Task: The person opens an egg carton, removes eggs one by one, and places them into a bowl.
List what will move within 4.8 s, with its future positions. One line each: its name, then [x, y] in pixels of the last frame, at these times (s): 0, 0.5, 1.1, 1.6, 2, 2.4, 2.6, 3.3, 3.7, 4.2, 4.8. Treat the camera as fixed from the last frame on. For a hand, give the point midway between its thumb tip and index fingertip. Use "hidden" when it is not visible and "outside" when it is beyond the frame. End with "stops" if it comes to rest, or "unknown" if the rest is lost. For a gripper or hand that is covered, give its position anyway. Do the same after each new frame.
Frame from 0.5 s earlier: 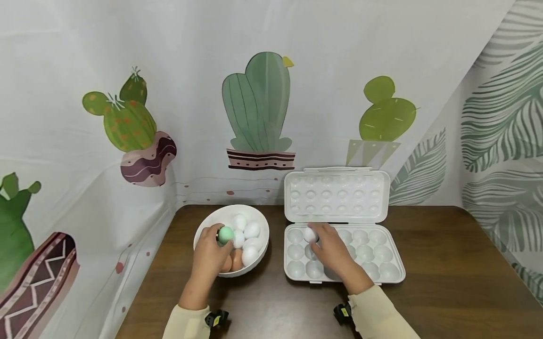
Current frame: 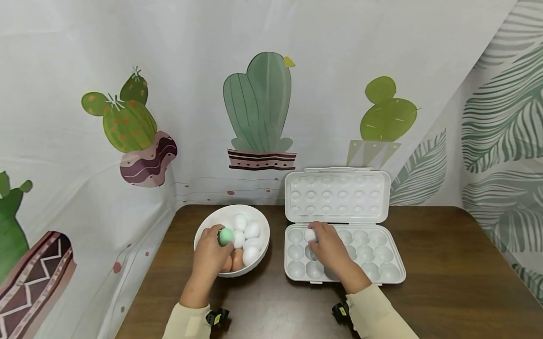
white egg: [311, 235] [311, 236] [311, 236] [312, 235] [314, 231] [313, 232] [312, 234] [304, 242] [300, 247] [294, 253] [283, 244]
left hand: [221, 235] [221, 235] [220, 233] [220, 230] [217, 226] [226, 224] [237, 226] [268, 236] [282, 246] [290, 252] [279, 244]
right hand: [303, 233] [303, 233] [304, 233] [305, 232] [307, 230] [306, 230] [304, 232] [296, 241] [292, 246] [287, 251] [290, 247]

